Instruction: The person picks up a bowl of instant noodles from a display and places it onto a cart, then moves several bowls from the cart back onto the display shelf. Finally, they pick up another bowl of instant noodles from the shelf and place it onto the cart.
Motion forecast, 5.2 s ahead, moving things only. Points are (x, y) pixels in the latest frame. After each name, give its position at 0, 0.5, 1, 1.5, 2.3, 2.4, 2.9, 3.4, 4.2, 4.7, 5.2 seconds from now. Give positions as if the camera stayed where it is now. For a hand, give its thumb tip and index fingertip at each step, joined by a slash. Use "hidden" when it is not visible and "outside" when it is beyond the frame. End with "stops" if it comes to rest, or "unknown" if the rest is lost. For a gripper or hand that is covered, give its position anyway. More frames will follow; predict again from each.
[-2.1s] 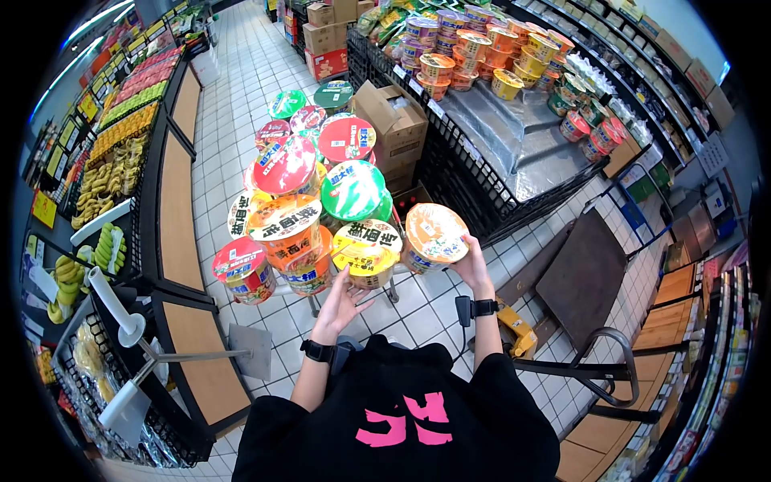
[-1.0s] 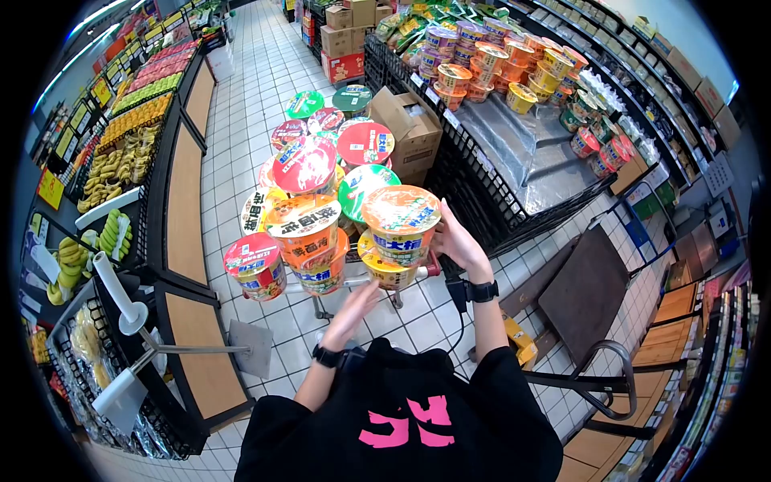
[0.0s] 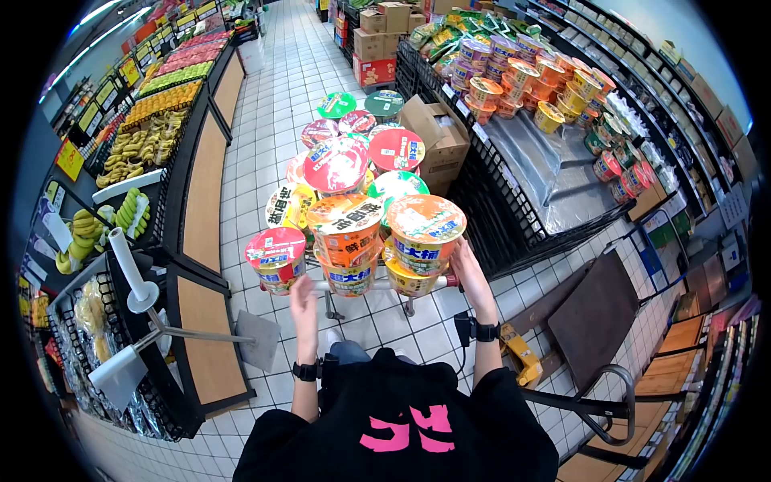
left hand: (316, 292)/(306, 272) (252, 271)/(258, 263) (254, 272)/(262, 264) (249, 270)/(256, 262) (254, 291)/(256, 276) (252, 292)/(255, 279) (234, 295)/(238, 286) (191, 240)/(198, 236) (197, 160)/(206, 160) (207, 137)/(212, 140) (234, 104)/(238, 109)
right hand: (465, 240)/(452, 228) (435, 267)/(445, 246) (411, 275)/(438, 254) (377, 317)/(393, 308) (339, 318)/(356, 308) (326, 315)/(344, 307) (270, 313)/(285, 299) (201, 266)/(215, 255) (203, 164)/(205, 162) (240, 105)/(242, 105) (282, 79)/(286, 80)

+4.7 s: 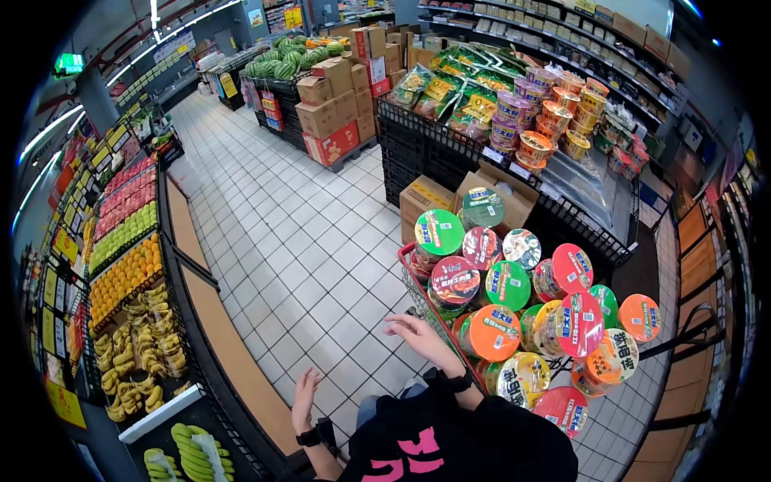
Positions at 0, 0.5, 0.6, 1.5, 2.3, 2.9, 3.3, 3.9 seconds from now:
left hand: (317, 371)/(315, 364) (292, 290)/(294, 291) (290, 264)/(293, 265) (293, 189)/(296, 193) (377, 139)/(380, 143) (426, 103)/(430, 106) (463, 90)/(469, 92) (486, 90)/(501, 86)
right hand: (394, 324)/(386, 317) (398, 241)/(395, 239) (396, 229)/(394, 227) (365, 148)/(365, 149) (424, 128)/(426, 129) (465, 107)/(471, 109) (486, 89)/(508, 98) (492, 86)/(517, 91)

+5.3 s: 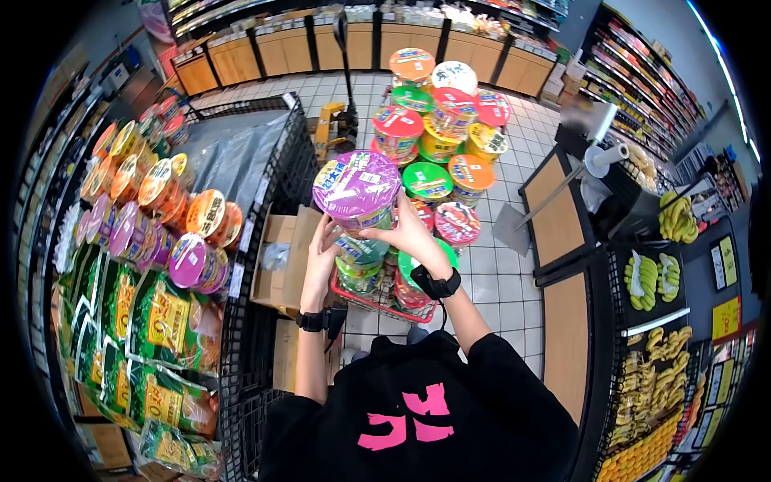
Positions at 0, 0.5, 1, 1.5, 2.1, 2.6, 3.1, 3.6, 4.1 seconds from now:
purple instant noodle bowl: (358, 193) (442, 177) (449, 162) (442, 167) (449, 167) stops
left hand: (339, 245)/(328, 209) (431, 211)/(413, 183) (440, 183)/(423, 165) (437, 186)/(419, 171) (448, 188)/(429, 176) (412, 233)/(407, 217) (322, 327)/(320, 309) (265, 388)/(264, 370) (249, 413)/(248, 397)
right hand: (361, 235)/(389, 175) (455, 208)/(468, 167) (465, 186)/(467, 150) (457, 187)/(463, 155) (475, 192)/(477, 166) (490, 210)/(488, 187) (467, 242)/(462, 228) (393, 295)/(387, 282) (341, 327)/(334, 314)

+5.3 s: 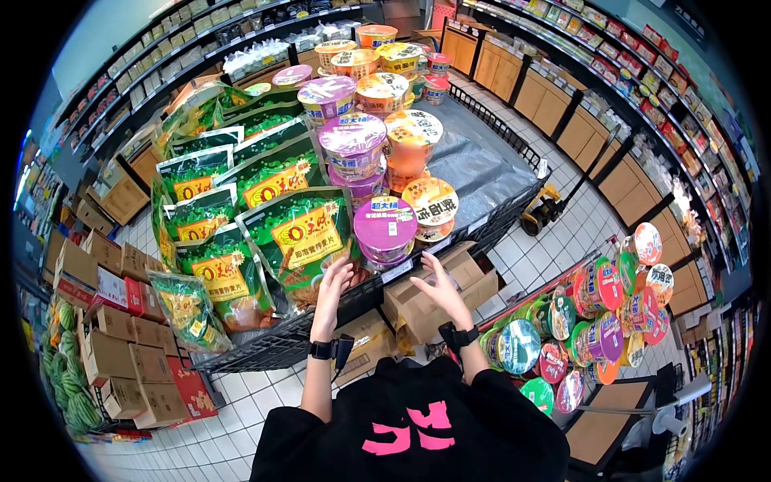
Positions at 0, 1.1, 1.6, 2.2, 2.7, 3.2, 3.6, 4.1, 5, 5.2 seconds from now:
purple instant noodle bowl: (385, 228) (385, 226) (383, 235) (368, 278) (354, 339) (379, 374) (440, 397) (529, 433) (588, 458) (602, 451)
left hand: (343, 267)/(345, 256) (371, 234)/(360, 218) (363, 254)/(350, 231) (345, 307)/(330, 275) (333, 370)/(319, 336) (355, 401)/(345, 365) (417, 430)/(408, 389) (507, 461)/(514, 425) (581, 473)/(592, 447) (597, 462)/(607, 437)
right hand: (413, 276)/(426, 249) (389, 252)/(412, 211) (387, 266)/(417, 219) (373, 317)/(409, 261) (361, 378)/(396, 329) (383, 420)/(422, 372) (441, 442)/(482, 398) (517, 471)/(555, 439) outside/(599, 468) (588, 479)/(611, 461)

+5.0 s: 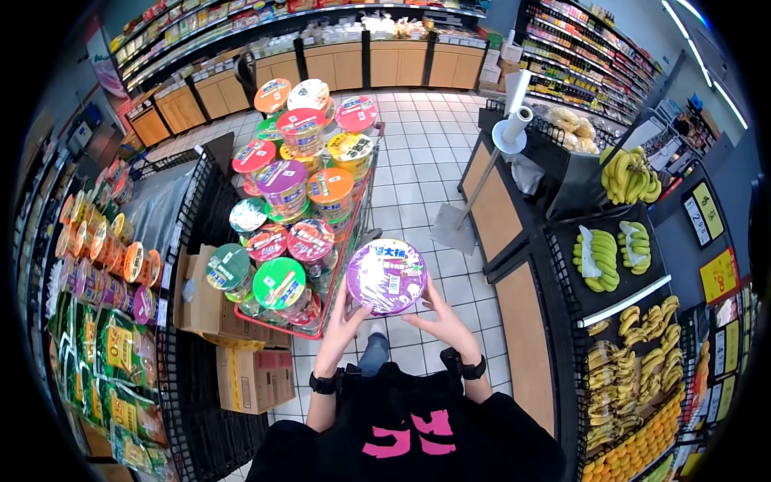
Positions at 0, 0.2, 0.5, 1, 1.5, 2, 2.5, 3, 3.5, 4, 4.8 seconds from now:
purple instant noodle bowl: (387, 277) (400, 255) (399, 211) (376, 162) (369, 131) (362, 121) (361, 131) (372, 132) stops
left hand: (370, 303)/(351, 271) (382, 273)/(366, 243) (382, 221)/(367, 196) (363, 164)/(345, 152) (366, 128)/(344, 121) (368, 115)/(342, 111) (372, 124)/(341, 125) (375, 140)/(347, 145) (375, 162)/(361, 166) (374, 228)/(357, 231) (408, 385)/(390, 386)
right hand: (405, 317)/(426, 266) (417, 292)/(438, 245) (417, 239)/(433, 198) (396, 172)/(406, 143) (389, 133)/(392, 111) (386, 117)/(379, 100) (388, 125)/(374, 107) (395, 133)/(382, 116) (398, 148)/(385, 147) (389, 197)/(369, 195) (402, 336)/(379, 338)

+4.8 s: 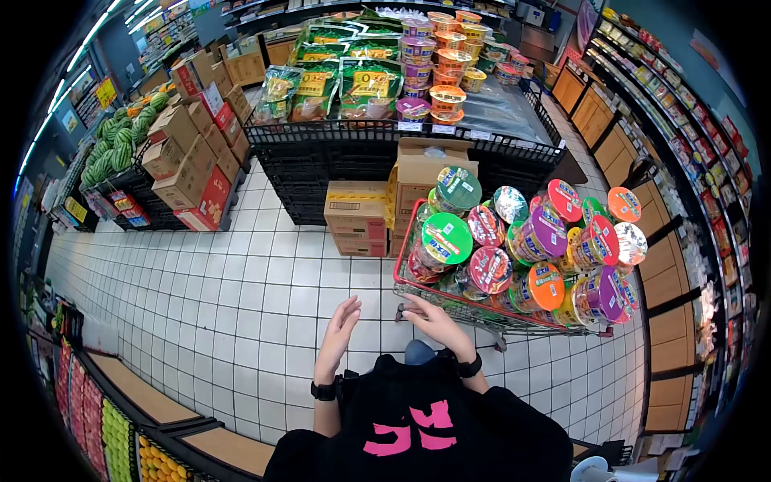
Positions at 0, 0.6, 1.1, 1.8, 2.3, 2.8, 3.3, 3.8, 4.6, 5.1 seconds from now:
purple instant noodle bowl: (413, 110) (413, 110) (413, 110) (413, 110) (413, 110) (413, 110) (412, 99) (408, 84) (443, 82) (483, 121)
left hand: (357, 309)/(357, 294) (312, 280)/(313, 269) (291, 188)/(294, 183) (336, 144)/(342, 145) (362, 98)/(368, 99) (381, 88)/(386, 91) (398, 86)/(401, 88) (394, 72)/(398, 73) (421, 67)/(431, 68) (462, 95)/(477, 98)
right hand: (407, 312)/(406, 292) (365, 277)/(364, 264) (332, 192)/(336, 184) (376, 157)/(384, 156) (394, 111)/(403, 110) (418, 100)/(427, 105) (420, 98)/(426, 99) (418, 82)/(424, 82) (450, 78)/(460, 83) (486, 118)/(499, 126)

